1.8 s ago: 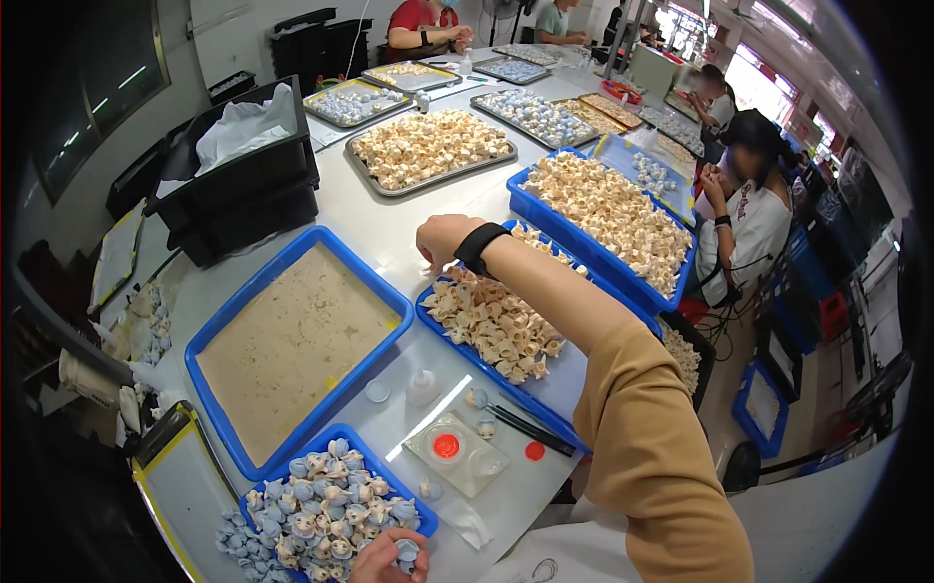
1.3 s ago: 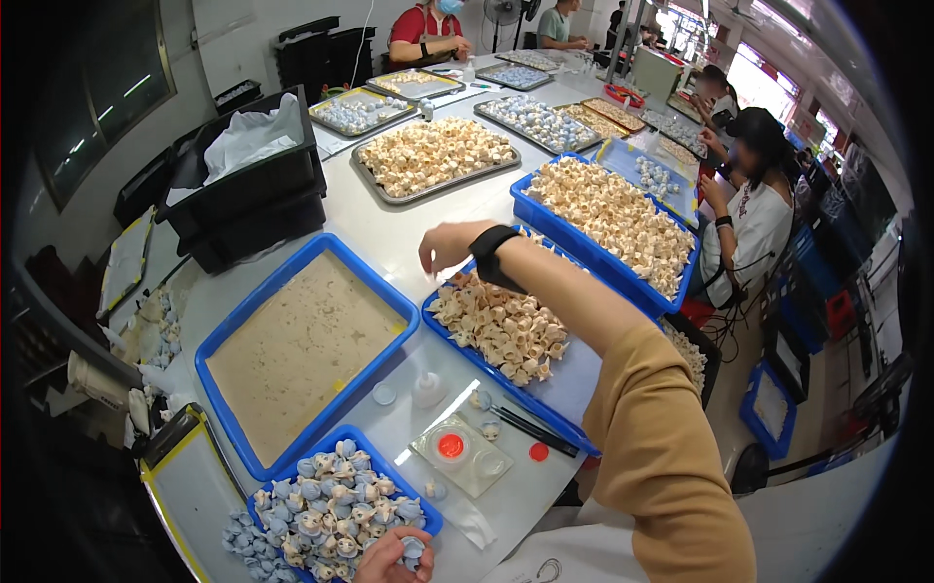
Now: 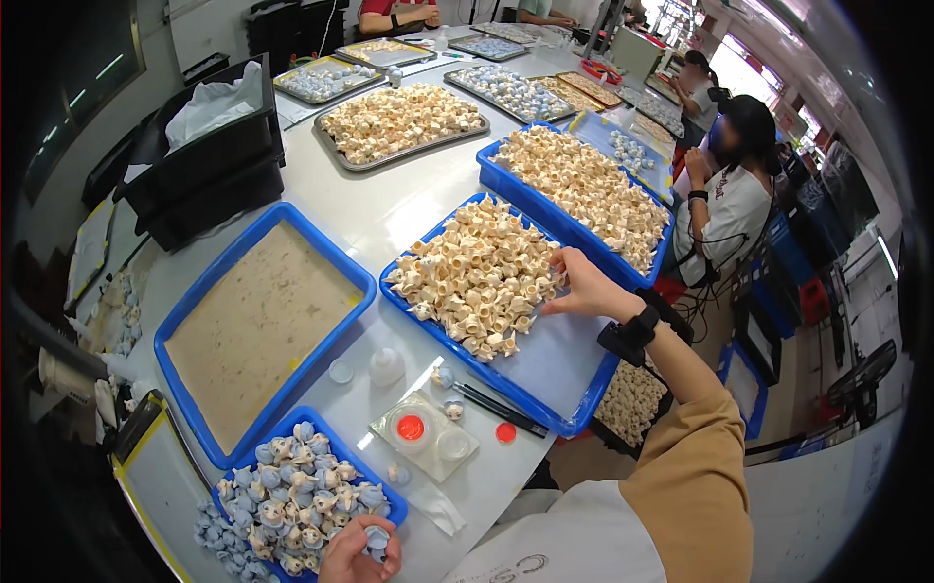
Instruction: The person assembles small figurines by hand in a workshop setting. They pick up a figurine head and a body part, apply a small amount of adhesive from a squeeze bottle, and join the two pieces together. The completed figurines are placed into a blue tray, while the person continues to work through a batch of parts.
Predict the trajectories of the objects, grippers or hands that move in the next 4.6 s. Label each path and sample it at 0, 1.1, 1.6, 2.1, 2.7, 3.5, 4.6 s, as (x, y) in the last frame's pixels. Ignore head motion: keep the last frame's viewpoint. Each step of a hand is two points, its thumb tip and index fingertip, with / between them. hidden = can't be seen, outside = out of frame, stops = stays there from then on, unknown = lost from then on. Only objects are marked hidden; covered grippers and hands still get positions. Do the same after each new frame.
cream figurine head: hidden hidden (538, 295) (545, 287) (479, 224) hidden hidden
cream figurine head: hidden hidden hidden (556, 322) (556, 322) (486, 225) hidden
handful of light blue hair pieces: (376, 541) (375, 542) (375, 542) (376, 543) (374, 544) (370, 542) (397, 570)
left hand: (360, 529)/(386, 522) (360, 529)/(385, 523) (359, 529)/(387, 524) (359, 530)/(387, 524) (354, 529)/(384, 523) (351, 530)/(379, 521) (377, 557)/(410, 553)
right hand: (545, 312)/(552, 260) (514, 341)/(529, 270) (532, 320)/(532, 274) (543, 295)/(540, 275) (476, 243)/(473, 214) (487, 238)/(488, 202) (594, 372)/(587, 369)

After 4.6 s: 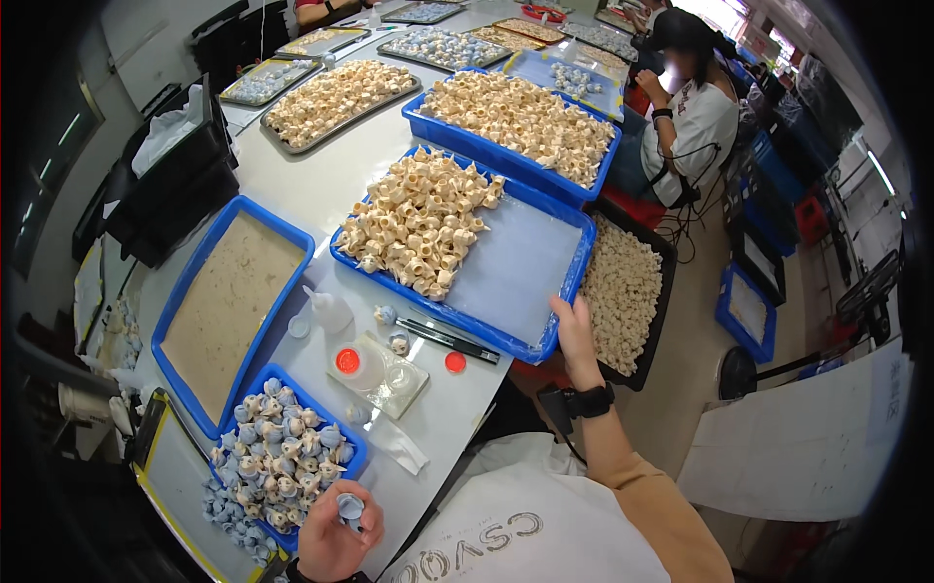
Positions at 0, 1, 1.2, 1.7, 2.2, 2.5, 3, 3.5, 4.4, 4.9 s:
shallow blue tray of cream figurine heads: (467, 251) (593, 297) (602, 297) (607, 308) (595, 320) (576, 319) (567, 319) (563, 340) (542, 328) (536, 323)
handful of light blue hair pieces: (350, 509) (420, 495) (459, 453) (486, 413) (471, 452) (462, 468) (477, 486) (500, 508) (535, 489) hidden
left hand: (331, 495)/(361, 491) (410, 485)/(433, 445) (458, 433)/(464, 395) (485, 392)/(500, 369) (471, 432)/(498, 413) (464, 454)/(489, 433) (486, 470)/(508, 455) (508, 495)/(532, 483) (546, 472)/(565, 464) (555, 465)/(568, 459)
right hand: (557, 297)/(552, 296) (694, 338)/(675, 335) (700, 332)/(680, 328) (706, 330)/(685, 329) (705, 331)/(685, 329) (680, 303)/(664, 306) (651, 270)/(645, 267) (644, 266)/(634, 254) (608, 220)/(614, 223) (624, 214)/(616, 216)

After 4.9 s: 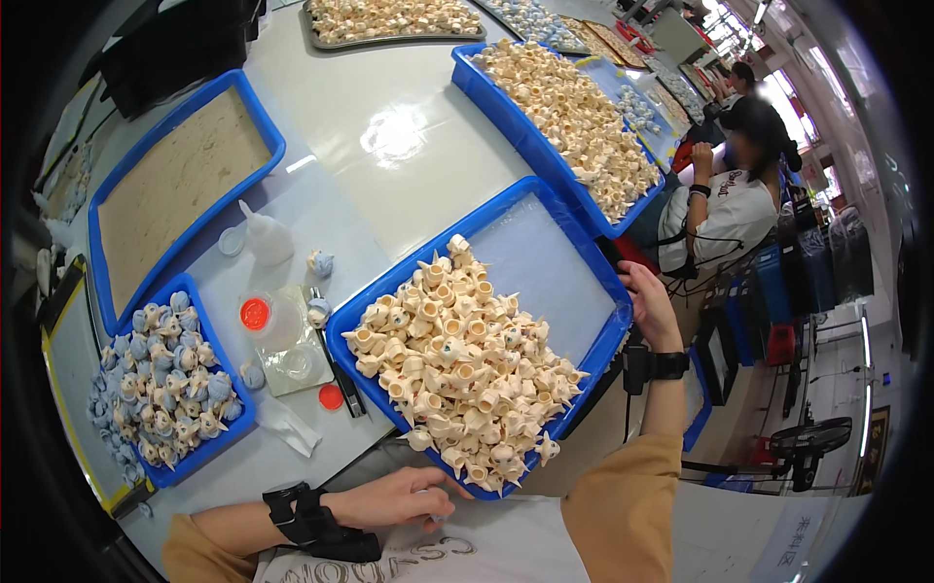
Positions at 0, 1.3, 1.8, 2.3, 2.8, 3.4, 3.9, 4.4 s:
shallow blue tray of cream figurine heads: (489, 332) (488, 313) (482, 319) (481, 316) (473, 308) (449, 269) (450, 222) (446, 209)
handful of light blue hair pieces: hidden (479, 503) (448, 499) (365, 486) (344, 488) (423, 476) (455, 428) (466, 422)
left hand: (454, 506)/(470, 500) (492, 489)/(510, 475) (456, 491)/(476, 470) (374, 475)/(397, 448) (353, 475)/(377, 466) (424, 467)/(452, 452) (456, 413)/(471, 388) (467, 408)/(488, 383)
right hand: (631, 268)/(621, 265) (571, 419)/(574, 383) (577, 414)/(579, 381) (584, 402)/(584, 368) (592, 376)/(586, 343) (604, 256)/(575, 254) (608, 202)/(580, 206) (590, 272)/(600, 262)

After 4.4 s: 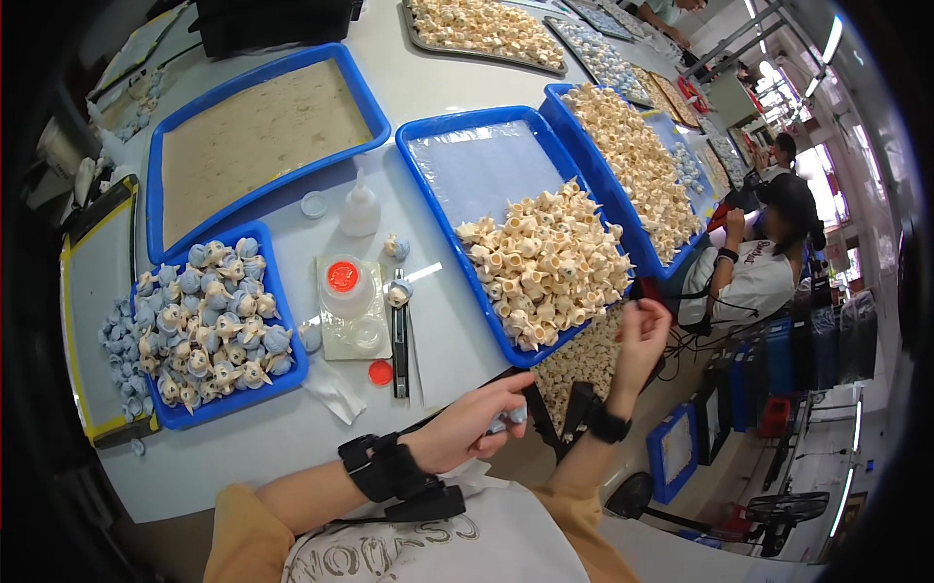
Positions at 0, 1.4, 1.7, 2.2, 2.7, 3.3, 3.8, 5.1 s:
cream figurine head: hidden hidden hidden hidden (477, 232) (342, 445) (346, 431) (412, 338)
light blue figurine hair piece: hidden hidden hidden (328, 475) (330, 459) (332, 467) (329, 458) (334, 443)
handful of light blue hair pieces: (506, 418) hidden (323, 485) (305, 460) (305, 447) (307, 454) (305, 449) (308, 438)
left hand: (514, 404)/(530, 387) (338, 497)/(375, 501) (334, 493)/(371, 493) (324, 484)/(354, 483) (324, 471)/(357, 462) (319, 470)/(362, 449) (318, 462)/(361, 441) (325, 454)/(356, 440)
right hand: (631, 307)/(640, 300) outside (382, 561)/(395, 503) (390, 362)/(404, 324) (486, 242)/(478, 221) (366, 463)/(344, 438) (348, 453)/(338, 417) (423, 362)/(407, 325)

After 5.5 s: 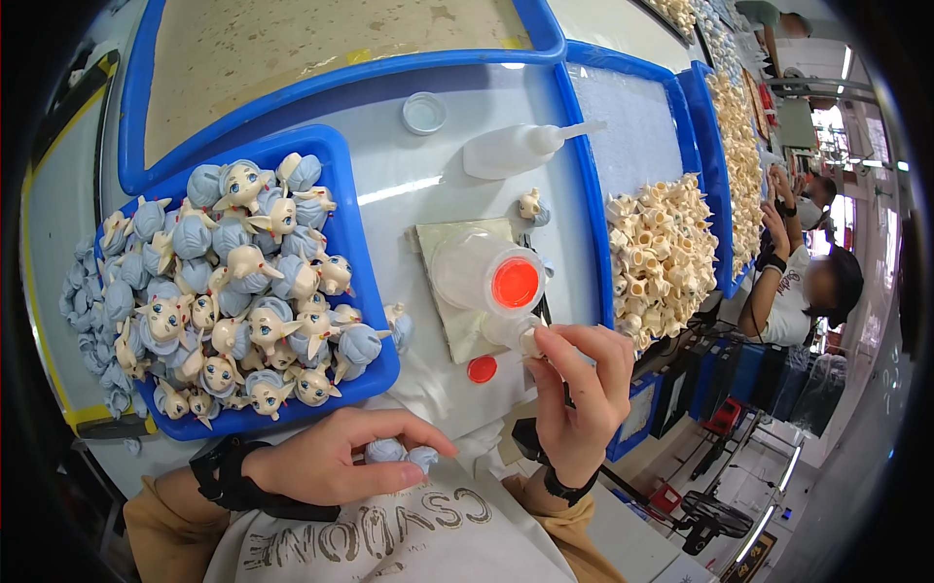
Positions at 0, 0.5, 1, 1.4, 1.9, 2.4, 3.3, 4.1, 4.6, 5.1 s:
cream figurine head: (534, 341) (544, 349) (481, 490) (441, 474) (441, 451) (438, 461) (125, 316) hidden hidden hidden
cream figurine head: hidden hidden hidden hidden hidden hidden hidden (619, 203) (421, 489) (595, 405)
light blue figurine hair piece: (422, 459) (422, 461) (422, 463) (421, 469) (422, 454) (425, 463) (110, 313) hidden hidden hidden
light blue figurine hair piece: hidden hidden hidden hidden hidden hidden hidden hidden (394, 482) (394, 452)
handful of light blue hair pieces: (384, 452) (380, 449) (353, 446) (344, 460) (362, 452) (358, 452) (96, 364) (391, 473) (376, 473) (360, 472)
left hand: (418, 480)/(445, 453) (418, 480)/(439, 445) (407, 500)/(408, 436) (418, 503)/(407, 459) (418, 471)/(416, 442) (416, 459)/(416, 456) (130, 350)/(97, 291) (407, 489)/(432, 489) (405, 496)/(437, 464) (385, 462)/(433, 438)
right hand: (536, 362)/(544, 334) (539, 368)/(565, 349) (450, 507)/(496, 481) (420, 492)/(434, 448) (417, 466)/(437, 406) (413, 471)/(429, 424) (502, 513)/(539, 444) (626, 201)/(629, 191) (450, 498)/(437, 490) (550, 414)/(595, 396)

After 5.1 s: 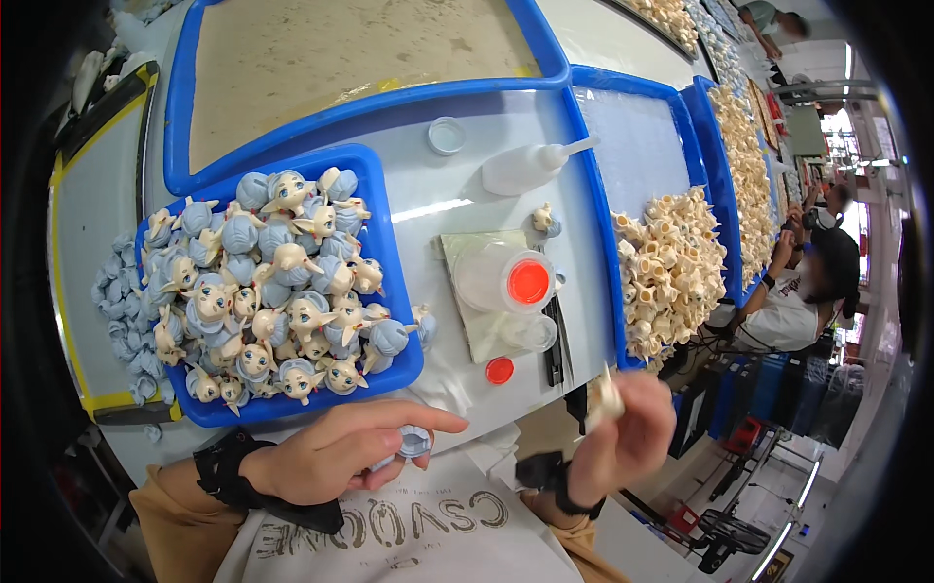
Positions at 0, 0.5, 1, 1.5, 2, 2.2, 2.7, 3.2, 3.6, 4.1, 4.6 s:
cream figurine head: (604, 399) (550, 340) (549, 343) (577, 383) (488, 486) (485, 495) (428, 466) (409, 458) (411, 475) (401, 391) hidden
light blue figurine hair piece: (413, 442) (438, 464) (438, 470) (437, 458) (441, 466) (428, 478) (408, 465) (394, 467) (397, 476) (386, 389) hidden
handful of light blue hair pieces: (379, 459) (384, 455) (379, 454) (368, 439) (376, 442) (372, 451) hidden hidden hidden hidden (371, 575)
left hand: (404, 449)/(451, 431) (422, 493)/(457, 451) (424, 500)/(453, 457) (420, 488)/(432, 428) (420, 483)/(448, 440) (412, 475)/(443, 448) (408, 423)/(428, 408) (389, 425)/(411, 365) (359, 455)/(428, 378) outside outside/(399, 581)
right hand: (561, 409)/(604, 391) (548, 360)/(562, 333) (553, 359)/(559, 330) (546, 397)/(583, 382) (463, 487)/(496, 485) (462, 497)/(497, 498) (436, 477)/(437, 465) (409, 480)/(401, 455) (389, 496)/(397, 435) (373, 425)/(391, 345) (686, 255)/(700, 222)

